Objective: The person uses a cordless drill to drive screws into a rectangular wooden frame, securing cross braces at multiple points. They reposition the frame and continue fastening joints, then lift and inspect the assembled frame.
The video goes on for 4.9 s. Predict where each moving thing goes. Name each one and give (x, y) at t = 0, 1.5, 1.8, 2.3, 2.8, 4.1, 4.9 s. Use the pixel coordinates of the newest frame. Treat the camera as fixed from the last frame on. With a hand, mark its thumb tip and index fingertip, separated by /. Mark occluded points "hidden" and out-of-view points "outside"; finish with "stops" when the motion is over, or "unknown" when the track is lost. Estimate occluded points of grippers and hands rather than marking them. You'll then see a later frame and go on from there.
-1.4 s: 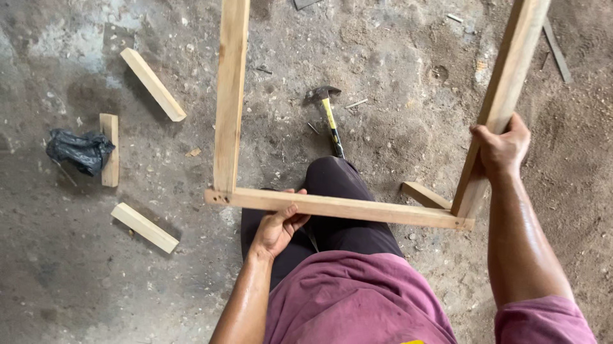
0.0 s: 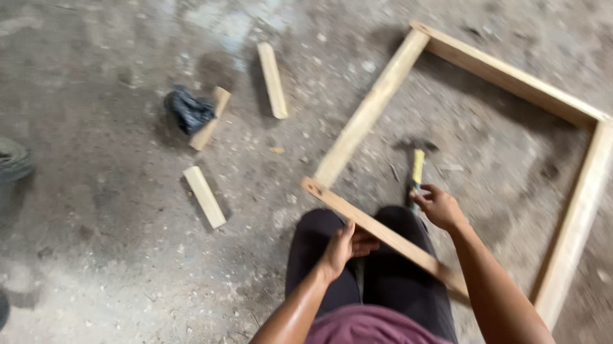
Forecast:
rectangular wooden frame: (372, 108) (395, 133) (386, 112) (390, 95) (392, 95) (392, 96) (397, 96)
short wooden block: (273, 80) (262, 187) (275, 187) (328, 190) (342, 181) (340, 182) (332, 184)
left hand: (347, 221)/(367, 226) (293, 197)/(287, 183) (294, 199)/(284, 192) (335, 192)/(321, 173) (354, 187)/(337, 172) (357, 191)/(337, 171) (353, 188)/(334, 175)
right hand: (414, 194)/(427, 186) (408, 188)/(433, 175) (353, 230)/(353, 202) (360, 199)/(363, 175) (365, 195)/(365, 173) (365, 196)/(371, 177) (371, 197)/(377, 177)

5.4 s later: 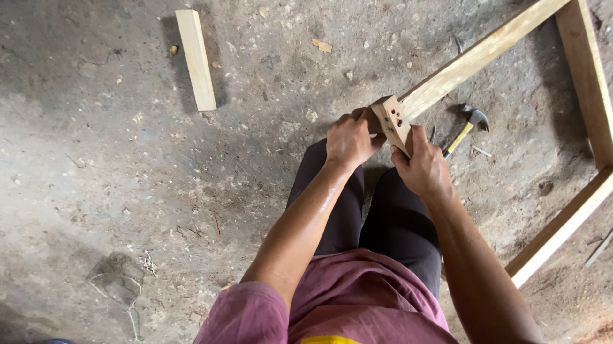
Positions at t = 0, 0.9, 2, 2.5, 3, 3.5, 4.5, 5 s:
rectangular wooden frame: (485, 53) (484, 54) (478, 60) (482, 56) (478, 60) (467, 71) (470, 62) (475, 56)
left hand: (386, 139)/(368, 114) (385, 140)/(369, 107) (387, 137)/(371, 112) (374, 138)/(372, 108) (379, 95)/(375, 109) (381, 124)/(370, 112) (377, 141)/(368, 119) (379, 152)/(366, 117)
right hand: (395, 151)/(412, 131) (396, 151)/(411, 129) (397, 153)/(411, 130) (394, 153)/(409, 131) (386, 156)/(402, 135) (391, 155)/(390, 141) (399, 144)/(416, 136) (416, 135)/(413, 127)

